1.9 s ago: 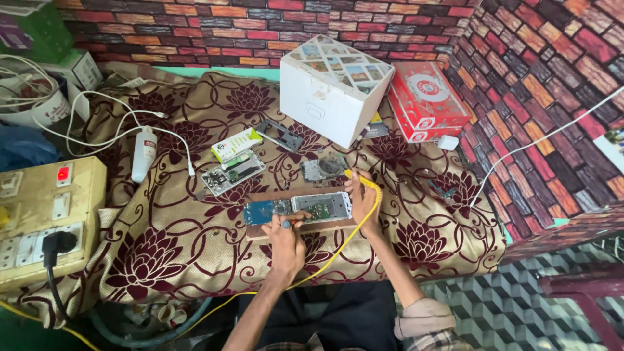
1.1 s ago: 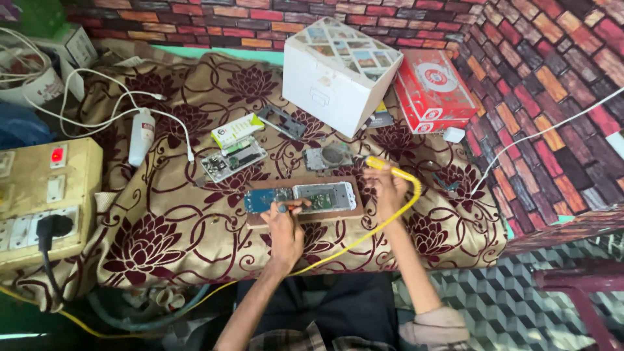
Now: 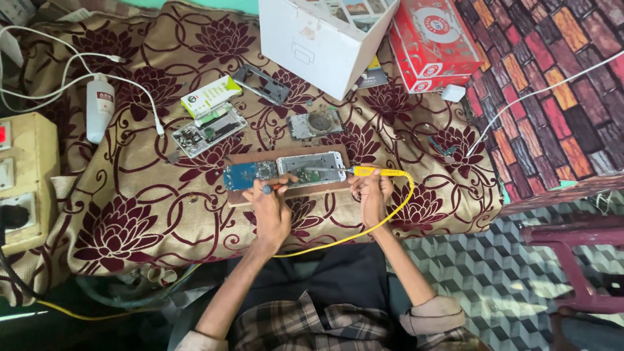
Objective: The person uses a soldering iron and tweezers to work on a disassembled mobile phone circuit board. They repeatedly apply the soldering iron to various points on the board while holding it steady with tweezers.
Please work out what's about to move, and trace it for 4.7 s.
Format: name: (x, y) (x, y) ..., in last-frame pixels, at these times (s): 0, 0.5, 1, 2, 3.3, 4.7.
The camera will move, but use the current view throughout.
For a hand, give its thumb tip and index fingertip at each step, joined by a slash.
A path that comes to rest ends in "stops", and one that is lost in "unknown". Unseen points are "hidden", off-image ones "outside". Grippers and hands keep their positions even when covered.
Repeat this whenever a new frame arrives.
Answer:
yellow soldering iron: (364, 171) (358, 178) (355, 180) (337, 158) (337, 151) (355, 172)
small orange screwdriver with blue-grey cap: (270, 188) (270, 193) (271, 194) (277, 194) (283, 201) (288, 216)
left hand: (277, 197)/(284, 184) (277, 200)/(284, 188) (279, 202)/(287, 187) (282, 206)/(291, 186) (286, 210)/(295, 192) (290, 221)/(297, 206)
right hand: (379, 164)/(361, 160) (370, 175)/(362, 169) (366, 176)/(358, 173) (335, 152)/(344, 161) (337, 137)/(349, 157) (363, 161)/(359, 175)

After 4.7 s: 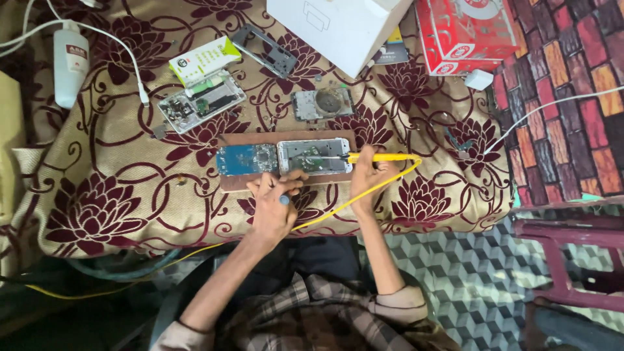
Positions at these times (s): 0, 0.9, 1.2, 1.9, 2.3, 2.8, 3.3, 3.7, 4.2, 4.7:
yellow soldering iron: (360, 158) (388, 163) (388, 156) (375, 167) (378, 164) (374, 170) (364, 171) stops
small orange screwdriver with blue-grey cap: (285, 199) (265, 181) (259, 173) (258, 179) (267, 187) (260, 188) (266, 182) (271, 184) stops
left hand: (287, 204)/(295, 189) (272, 193)/(278, 177) (270, 173)/(278, 168) (267, 183)/(276, 171) (272, 187)/(281, 179) (270, 185)/(275, 180) (273, 185)/(279, 174) (276, 187)/(283, 173) stops
right hand: (370, 147)/(364, 162) (402, 146)/(393, 162) (410, 151)/(390, 158) (393, 168)/(379, 162) (398, 167)/(383, 157) (396, 168)/(380, 164) (382, 169)/(370, 164) (380, 172)/(370, 165) (381, 172)/(370, 165) (386, 169)/(374, 165)

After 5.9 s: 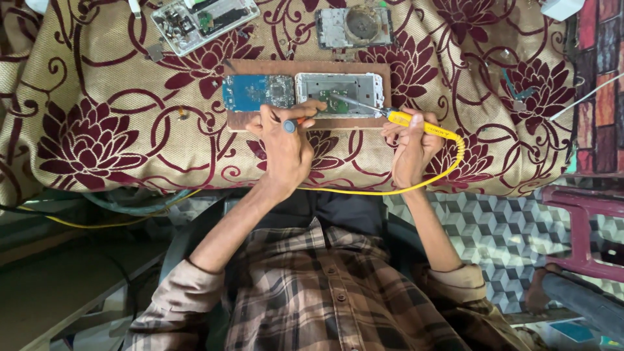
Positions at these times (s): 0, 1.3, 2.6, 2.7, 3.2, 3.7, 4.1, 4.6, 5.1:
small orange screwdriver with blue-grey cap: (293, 124) (293, 124) (292, 124) (292, 123) (292, 124) (299, 133) (298, 136) (299, 134) (304, 139)
left hand: (296, 133)/(308, 114) (295, 132)/(307, 115) (296, 135)/(307, 114) (296, 132)/(308, 116) (296, 135)/(308, 114) (302, 134)/(311, 119) (299, 134)/(308, 122) (300, 135)/(310, 122) (305, 147)/(313, 128)
right hand: (419, 116)/(405, 113) (424, 115)/(409, 111) (423, 120)/(411, 117) (424, 120)/(411, 117) (428, 120)/(412, 115) (425, 122)/(413, 120) (422, 123)/(409, 119) (428, 123)/(414, 114) (410, 124)/(400, 116)

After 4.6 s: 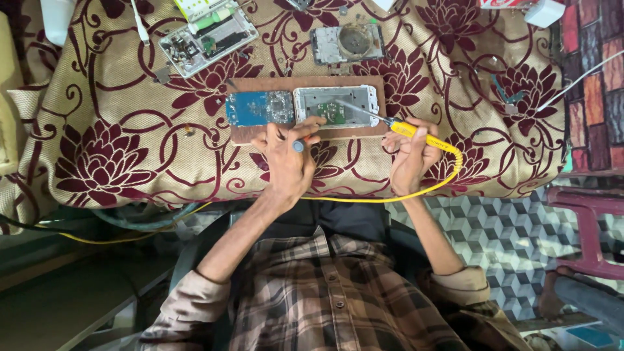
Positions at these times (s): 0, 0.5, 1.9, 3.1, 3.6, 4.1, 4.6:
yellow soldering iron: (402, 128) (388, 131) (383, 119) (420, 135) (421, 139) (404, 105) (384, 118)
small orange screwdriver with blue-grey cap: (299, 145) (305, 150) (334, 164) (328, 159) (293, 151) (248, 136) (260, 112)
left hand: (301, 146)/(310, 133) (306, 158)/(313, 139) (321, 160)/(333, 145) (313, 152)/(331, 135) (298, 139)/(311, 131) (262, 129)/(262, 118) (274, 108)/(281, 108)
right hand: (424, 129)/(410, 122) (406, 131)/(396, 124) (391, 114)/(397, 125) (450, 142)/(424, 142) (442, 147)/(417, 140) (423, 111)/(411, 92) (408, 115)/(387, 104)

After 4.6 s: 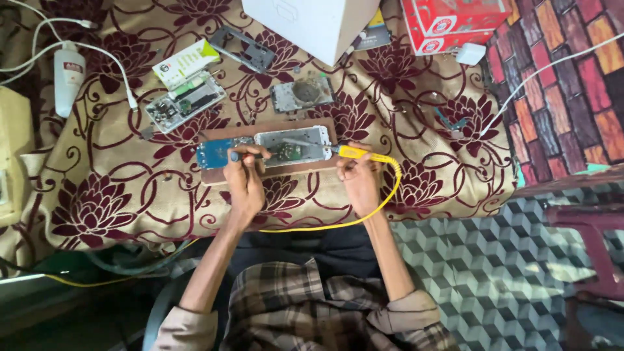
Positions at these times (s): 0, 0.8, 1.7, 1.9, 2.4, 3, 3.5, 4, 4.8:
yellow soldering iron: (349, 152) (373, 158) (357, 162) (357, 162) (341, 155) (342, 145) (342, 155) (342, 148) (351, 167)
small orange screwdriver with blue-grey cap: (235, 156) (263, 165) (275, 184) (278, 186) (289, 191) (286, 196) (287, 200) (296, 202) (292, 201)
left hand: (247, 151)/(255, 151) (271, 162)/(281, 162) (276, 187)/(288, 177) (279, 186)/(288, 178) (286, 196)/(296, 181) (286, 198)/(295, 185) (287, 201)/(295, 188) (295, 207)/(301, 187) (292, 205)/(298, 186)
right hand: (369, 147)/(351, 139) (395, 151)/(375, 151) (375, 156)/(360, 157) (374, 155)/(360, 156) (350, 151)/(350, 158) (352, 131)/(354, 150) (350, 143)/(355, 162) (348, 137)/(357, 157) (364, 161)/(359, 174)

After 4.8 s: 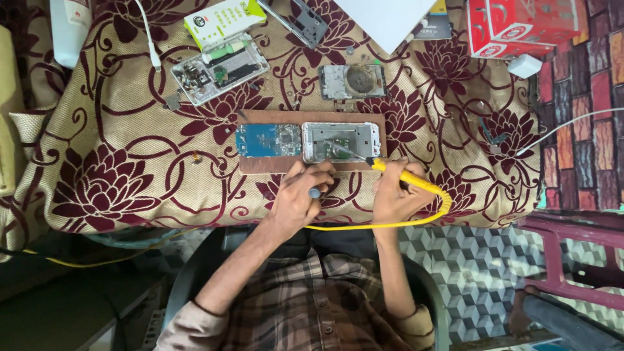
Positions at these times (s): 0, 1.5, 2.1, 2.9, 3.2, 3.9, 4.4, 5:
yellow soldering iron: (382, 166) (389, 154) (412, 159) (393, 172) (391, 174) (390, 173) (388, 176) (403, 152)
small orange screwdriver with blue-grey cap: (315, 192) (321, 190) (310, 180) (292, 167) (292, 167) (294, 167) (291, 168) (280, 171)
left hand: (312, 194)/(325, 178) (316, 193)/(329, 177) (306, 174)/(322, 171) (296, 162)/(308, 159) (295, 164)/(308, 161) (297, 165)/(309, 160) (295, 165)/(308, 160) (286, 173)/(297, 164)
right hand: (397, 161)/(390, 174) (404, 147)/(403, 161) (431, 159)/(413, 162) (407, 178)/(401, 169) (406, 179)/(398, 169) (405, 178)/(399, 169) (400, 178)/(396, 177) (412, 162)/(409, 154)

